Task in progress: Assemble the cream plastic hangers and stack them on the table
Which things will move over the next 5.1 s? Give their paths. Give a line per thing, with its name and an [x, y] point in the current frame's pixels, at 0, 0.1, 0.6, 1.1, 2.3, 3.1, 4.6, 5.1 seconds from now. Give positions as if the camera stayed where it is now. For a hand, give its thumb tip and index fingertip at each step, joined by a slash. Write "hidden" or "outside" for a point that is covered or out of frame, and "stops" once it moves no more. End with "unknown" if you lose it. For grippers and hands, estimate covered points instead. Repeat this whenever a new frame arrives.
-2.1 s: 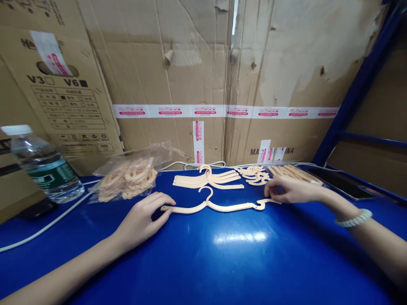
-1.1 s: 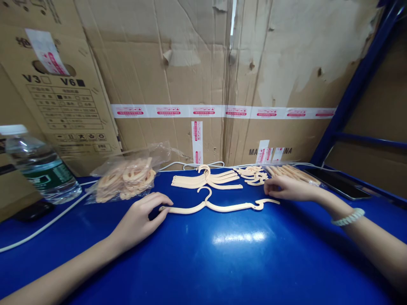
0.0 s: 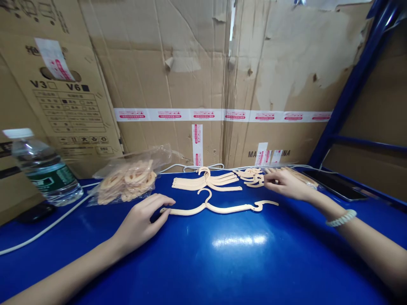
cream plastic hanger body: [208, 185] [208, 185] [208, 185] [208, 185] [208, 184] [222, 166] [201, 195] [201, 196]
left hand: [168, 208]/[174, 206] [168, 208]/[174, 208] [164, 207]/[168, 214] [166, 210]/[172, 213] [167, 211]/[173, 192] [168, 207]/[173, 191] [178, 215]/[189, 212] [177, 214]/[187, 212]
right hand: [264, 183]/[272, 190] [264, 181]/[274, 188] [267, 180]/[263, 183] [261, 176]/[268, 185] [239, 190]/[234, 190] [252, 184]/[257, 183] [269, 183]/[265, 181] [251, 198]/[250, 193]

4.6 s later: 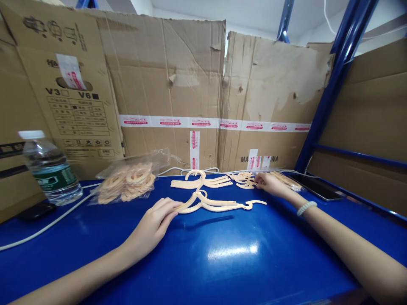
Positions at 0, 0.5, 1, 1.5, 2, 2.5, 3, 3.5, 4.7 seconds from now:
cream plastic hanger body: [198, 193] [197, 194] [197, 198] [198, 200] [199, 202] [198, 193] [195, 186] [201, 209] [203, 210]
cream hanger end piece: [258, 180] [253, 180] [246, 187] [246, 188] [245, 188] [248, 185] [250, 180] [251, 209] [251, 209]
left hand: [177, 210]/[186, 208] [176, 209]/[185, 208] [176, 210]/[186, 208] [177, 211]/[187, 207] [177, 212]/[187, 210] [177, 212]/[187, 206] [174, 207]/[181, 205] [174, 216]/[177, 220] [174, 215]/[179, 210]
right hand: [258, 185]/[255, 184] [241, 195]/[241, 192] [238, 197]/[241, 199] [239, 199]/[242, 199] [235, 202]/[242, 202] [234, 198]/[239, 198] [253, 179]/[248, 178] [254, 209]/[256, 206] [246, 210]/[242, 201]

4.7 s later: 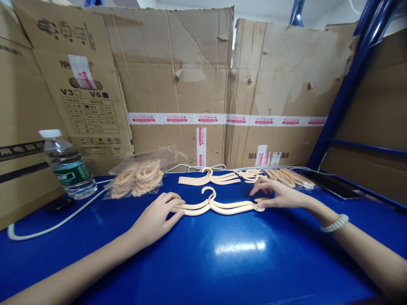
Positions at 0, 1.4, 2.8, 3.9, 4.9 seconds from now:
right hand: [256, 207]/[250, 197] [259, 179]/[261, 183] [260, 186]/[260, 190] [260, 187]/[260, 190] [266, 181]/[273, 189]

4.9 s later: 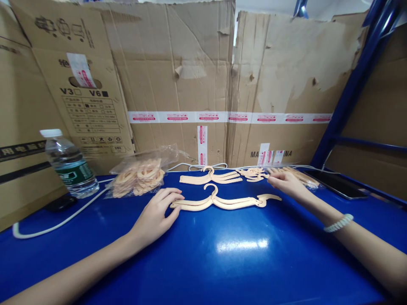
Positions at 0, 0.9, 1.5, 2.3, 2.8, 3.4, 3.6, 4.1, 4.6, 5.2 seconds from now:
cream plastic hanger body: [211, 179] [211, 179] [210, 179] [208, 187] [208, 195] [211, 197] [209, 196] [202, 179] [210, 202] [212, 202]
cream hanger end piece: hidden hidden [260, 178] [257, 180] [256, 181] [255, 181] [257, 181] [259, 178] [264, 201] [263, 201]
left hand: [179, 203]/[183, 201] [192, 187]/[196, 182] [199, 184]/[199, 179] [189, 201]/[195, 200] [189, 203]/[195, 202] [191, 203]/[197, 202] [192, 204]/[197, 203] [190, 201]/[194, 199] [187, 213]/[192, 213] [184, 207]/[189, 210]
right hand: [268, 180]/[276, 188] [261, 170]/[262, 170] [260, 174]/[264, 173] [248, 194]/[248, 196] [249, 200]/[252, 199] [249, 193]/[249, 198] [249, 192]/[251, 196] [258, 178]/[254, 179] [268, 200]/[268, 199] [263, 200]/[268, 201]

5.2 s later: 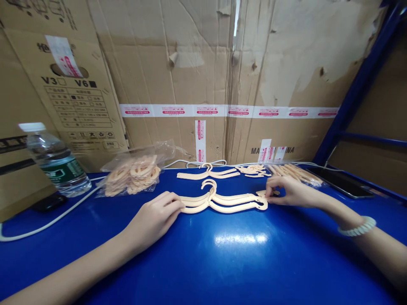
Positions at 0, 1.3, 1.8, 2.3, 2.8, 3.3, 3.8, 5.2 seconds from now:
left hand: [180, 208]/[185, 210] [176, 206]/[180, 212] [176, 208]/[184, 211] [172, 206]/[180, 209] [172, 202]/[179, 205] [169, 199]/[167, 211] [171, 197]/[174, 207] [170, 208]/[164, 223]
right hand: [265, 200]/[269, 201] [268, 174]/[267, 175] [267, 175]/[266, 177] [266, 176]/[265, 178] [266, 177]/[265, 178] stops

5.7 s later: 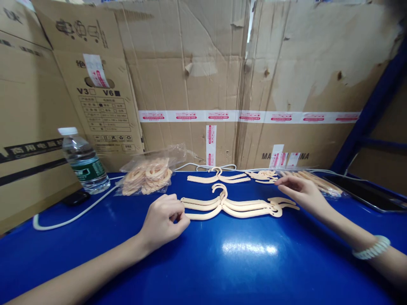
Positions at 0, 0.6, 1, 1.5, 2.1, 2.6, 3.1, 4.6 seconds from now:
cream plastic hanger body: [219, 179] [219, 179] [219, 179] [219, 179] [217, 177] [216, 195] [216, 202] [210, 186]
cream hanger end piece: hidden hidden hidden [265, 172] [275, 148] [277, 180] [273, 185] [280, 179]
left hand: [182, 211]/[173, 225] [185, 194]/[191, 198] [201, 180]/[204, 185] [207, 184]/[208, 178] [200, 181]/[202, 180] [196, 203]/[204, 200] [199, 210]/[209, 205] [201, 207]/[203, 200]
right hand: [276, 185]/[276, 186] [282, 174]/[278, 174] [266, 169]/[267, 169] [259, 172]/[261, 172] [273, 159]/[274, 159] [267, 189]/[266, 188] [266, 197]/[268, 198] [270, 185]/[267, 184]

